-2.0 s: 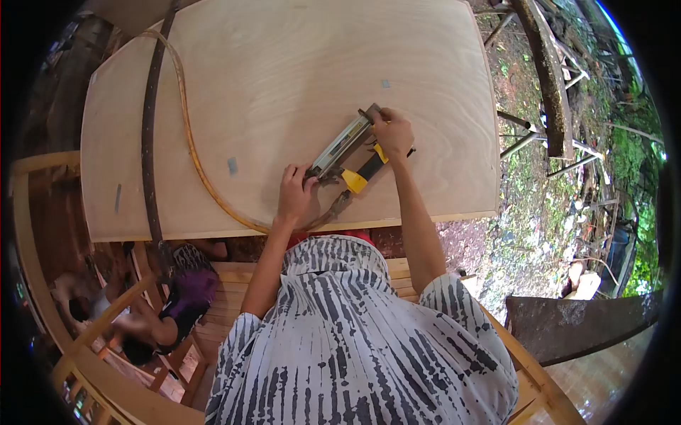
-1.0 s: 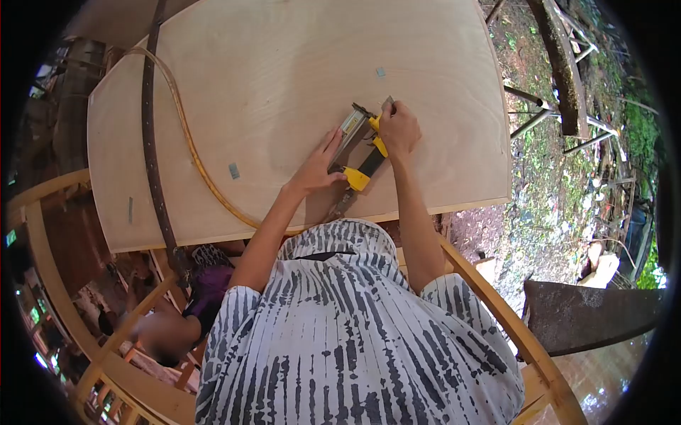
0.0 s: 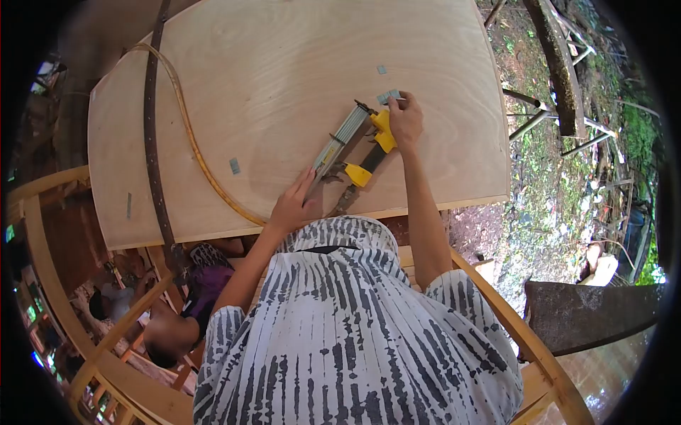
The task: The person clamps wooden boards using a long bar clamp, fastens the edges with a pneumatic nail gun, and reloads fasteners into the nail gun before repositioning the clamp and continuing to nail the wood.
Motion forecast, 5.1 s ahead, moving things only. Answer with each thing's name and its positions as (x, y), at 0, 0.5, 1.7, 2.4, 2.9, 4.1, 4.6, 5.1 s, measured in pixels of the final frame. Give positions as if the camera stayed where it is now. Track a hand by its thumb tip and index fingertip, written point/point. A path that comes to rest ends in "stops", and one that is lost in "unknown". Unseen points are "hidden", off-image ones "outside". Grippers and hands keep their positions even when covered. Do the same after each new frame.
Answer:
silver nail strip: (388, 97) (358, 113) hidden (354, 119) stops
left hand: (314, 203)/(312, 169) (339, 138)/(334, 122) (356, 128)/(356, 118) (337, 126)/(337, 124) (340, 121)/(337, 119) (357, 120)/(352, 111) (354, 119)/(350, 110) (352, 116)/(350, 111)
right hand: (392, 97)/(397, 94) (357, 117)/(365, 108) (360, 122)/(362, 117) (368, 112)/(369, 112) (362, 112)/(368, 107) (365, 118)/(362, 111) (359, 123)/(360, 110) (357, 120)/(359, 108)

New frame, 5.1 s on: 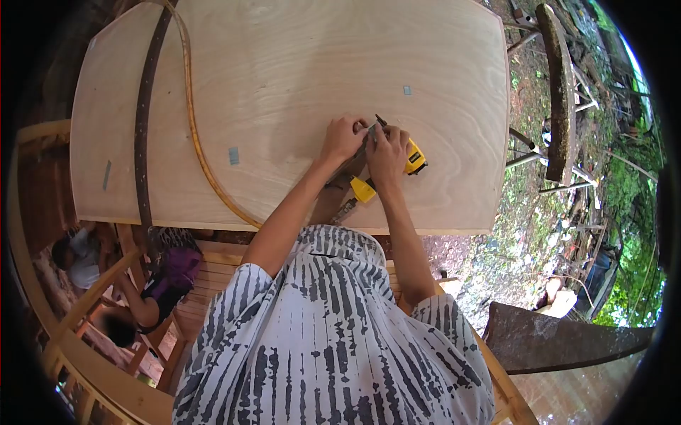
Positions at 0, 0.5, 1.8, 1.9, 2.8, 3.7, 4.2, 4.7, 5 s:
yellow pneumatic nail gun: (372, 165) (381, 158) (368, 161) (368, 161) (362, 166) (377, 154) (396, 141) (436, 156) (485, 150)
orange air hose: (194, 130) (194, 130) (194, 130) (194, 130) (194, 130) (194, 130) (188, 144) (192, 161) (181, 218)
short silver nail strip: (406, 90) (406, 90) (418, 98) (398, 120) hidden hidden hidden hidden hidden
small nail strip fragment: hidden hidden (281, 154) (280, 148) (278, 139) stops
left hand: (367, 130)/(365, 124) (374, 133)/(367, 128) (281, 155)/(281, 148) (278, 151)/(279, 144) (304, 208)/(302, 184) (291, 178)/(291, 170) (297, 116)/(320, 115) (317, 173)/(295, 142) (265, 210)/(235, 192)
right hand: (372, 136)/(377, 124) (410, 149)/(419, 142) (407, 96)/(414, 92) (393, 116)/(396, 115) (366, 141)/(371, 136) (383, 165)/(399, 167) (399, 154)/(403, 154) (447, 173)/(446, 186) (483, 200)/(470, 140)

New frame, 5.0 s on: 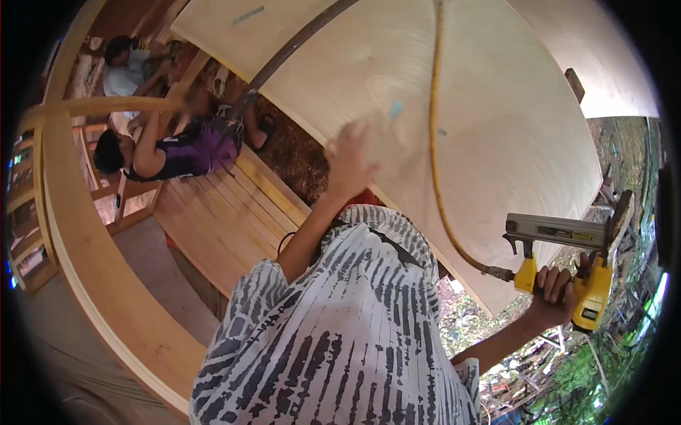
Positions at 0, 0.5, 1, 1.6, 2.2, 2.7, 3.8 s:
yellow pneumatic nail gun: (569, 260) (556, 230) (444, 213) (427, 215) (409, 185) (416, 179) (464, 224)
orange air hose: (433, 122) (433, 110) (433, 118) (416, 122) (441, 115) (414, 98) (491, 150)
left hand: (384, 172)/(375, 135) (375, 169)/(350, 141) (379, 157)/(349, 129) (373, 164)/(346, 137) (375, 166)/(347, 138) (375, 165)/(342, 136) (367, 173)/(346, 147)
right hand: (569, 286)/(581, 249) (529, 239)/(532, 209) (430, 240)/(433, 211) (410, 240)/(414, 203) (392, 207)/(391, 194) (390, 202)/(397, 189) (458, 244)/(459, 220)

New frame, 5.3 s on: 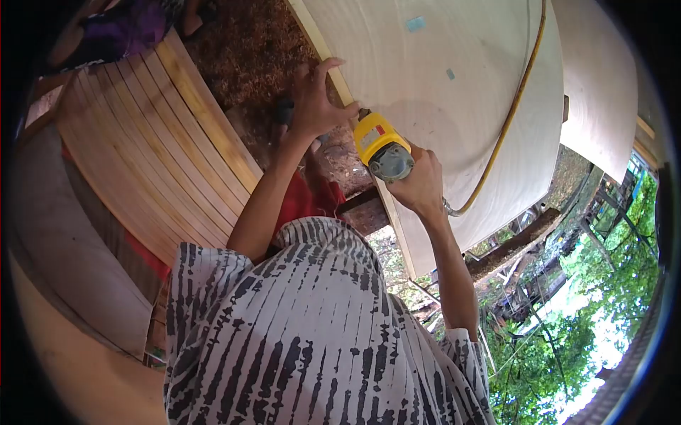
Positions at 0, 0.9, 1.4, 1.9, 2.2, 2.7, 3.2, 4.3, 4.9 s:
yellow pneumatic nail gun: (382, 146) (400, 201) (395, 170) (454, 177) (455, 188) (472, 261) stops
long metal bar clamp: outside outside outside outside outside (480, 41) (438, 29) (473, 64) (488, 60)
orange air hose: (517, 101) (506, 146) (495, 156) (544, 188) (537, 181) (547, 159) stops
left hand: (356, 105)/(340, 61) (360, 136)/(352, 101) (334, 119)/(312, 86) (195, 103)/(185, 99) (148, 59)/(146, 60) (220, 93)/(211, 88) (178, 100)/(171, 95) (167, 127)/(173, 115) (485, 38)/(475, 31)
right hand: (391, 173)/(390, 143) (397, 222)/(405, 196) (395, 190)/(403, 172) (449, 186)/(457, 168) (455, 204)/(463, 184) (383, 257)/(391, 254) (337, 242)/(343, 235) (259, 111)/(254, 103) (251, 116)/(255, 108)

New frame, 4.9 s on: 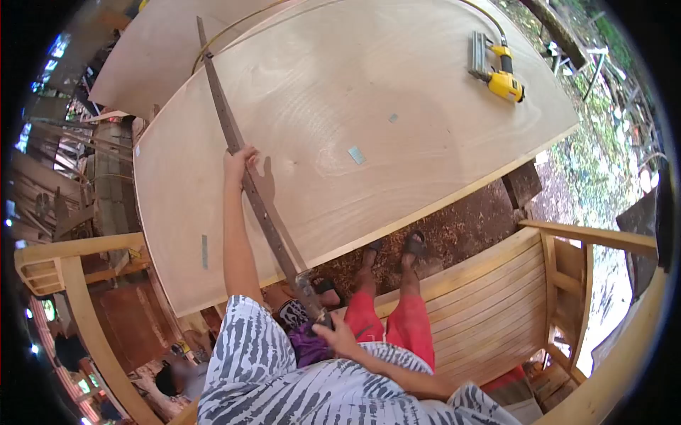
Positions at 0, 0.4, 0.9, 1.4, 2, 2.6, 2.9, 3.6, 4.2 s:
long metal bar clamp: (240, 165) (251, 152) (329, 126) (376, 91) (391, 91) (388, 125) (379, 125) (399, 130) (408, 131)
left hand: (243, 141)/(244, 145) (252, 134)/(245, 143) (319, 93)/(309, 98) (368, 76)/(360, 77) (383, 69)/(378, 71) (391, 96)/(389, 102) (390, 103)/(389, 108) (441, 147)/(453, 131) (444, 151)/(460, 143)
right hand: (313, 326)/(323, 313) (335, 314)/(341, 310) (413, 299)/(416, 294) (493, 269)/(481, 264) (489, 266)/(477, 264) (475, 272)/(472, 263) (485, 273)/(480, 272) (492, 266)/(494, 259) (470, 278)/(472, 274)

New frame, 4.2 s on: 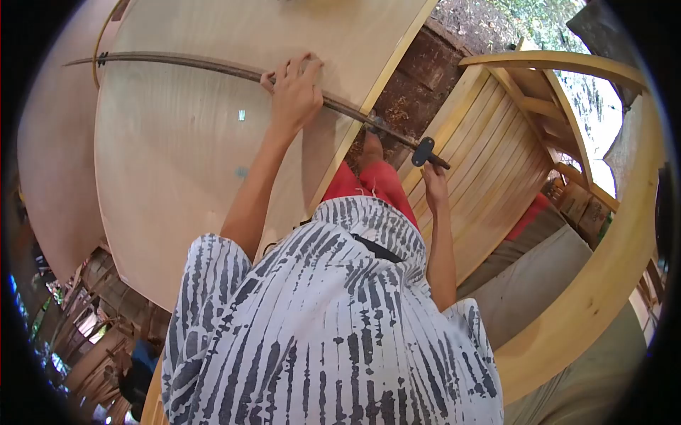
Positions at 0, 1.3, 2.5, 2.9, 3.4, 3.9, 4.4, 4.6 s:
yellow pneumatic nail gun: hidden hidden (243, 41) (285, 88) (298, 169) (305, 197) (303, 192) (298, 187)
long metal bar clamp: (271, 80) (277, 82) (235, 138) (235, 138) (227, 184) (236, 191) (235, 203) (233, 226)
orange air hose: (106, 23) (106, 23) outside (102, 101) (111, 176) (122, 225) (119, 216) (119, 219)
left hand: (311, 86)/(321, 64) (314, 84)/(321, 64) (298, 170)/(277, 172) (311, 165)/(294, 184) (325, 240)/(318, 253) (343, 247)/(334, 249) (348, 241)/(338, 245) (342, 245)/(336, 258)
right hand: (427, 165)/(429, 158) (468, 122)/(462, 118) (256, 32)/(235, 47) (307, 76)/(276, 93) (322, 162)/(282, 173) (325, 194)/(297, 202) (317, 187)/(290, 197) (317, 181)/(282, 192)

